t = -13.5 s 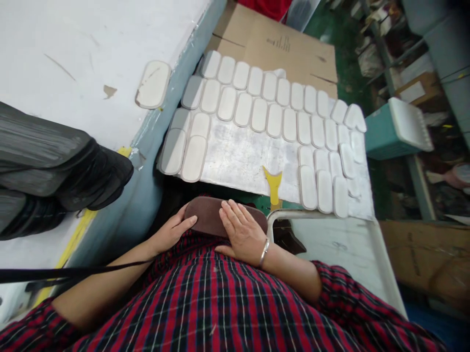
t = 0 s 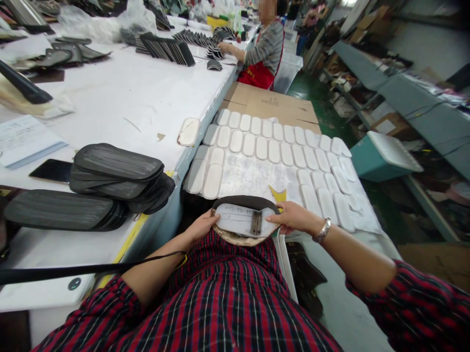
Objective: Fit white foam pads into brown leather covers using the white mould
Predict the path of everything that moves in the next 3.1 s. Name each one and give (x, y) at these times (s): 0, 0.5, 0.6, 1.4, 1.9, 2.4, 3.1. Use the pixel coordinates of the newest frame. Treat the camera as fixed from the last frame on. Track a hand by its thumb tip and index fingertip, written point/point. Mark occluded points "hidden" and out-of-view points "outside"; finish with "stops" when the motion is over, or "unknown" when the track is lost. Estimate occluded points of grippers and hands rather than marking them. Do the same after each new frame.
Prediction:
left hand: (221, 216)/(224, 210) (224, 220)/(222, 205) (225, 217)/(226, 202) (221, 216)/(217, 215) (219, 212)/(213, 222) (221, 216)/(211, 223) (222, 225)/(211, 232)
right hand: (265, 222)/(270, 217) (275, 226)/(277, 217) (272, 222)/(274, 211) (274, 231)/(279, 234) (277, 231)/(279, 242) (278, 231)/(281, 244) (275, 239)/(281, 247)

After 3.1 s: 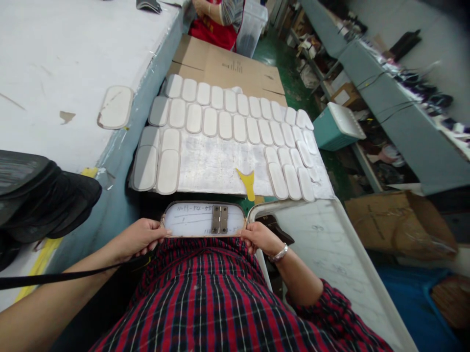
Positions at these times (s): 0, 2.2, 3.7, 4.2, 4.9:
left hand: (173, 230)/(159, 241) (162, 217)/(157, 231) (160, 206)/(153, 229) (172, 217)/(163, 228) (172, 217)/(161, 231)

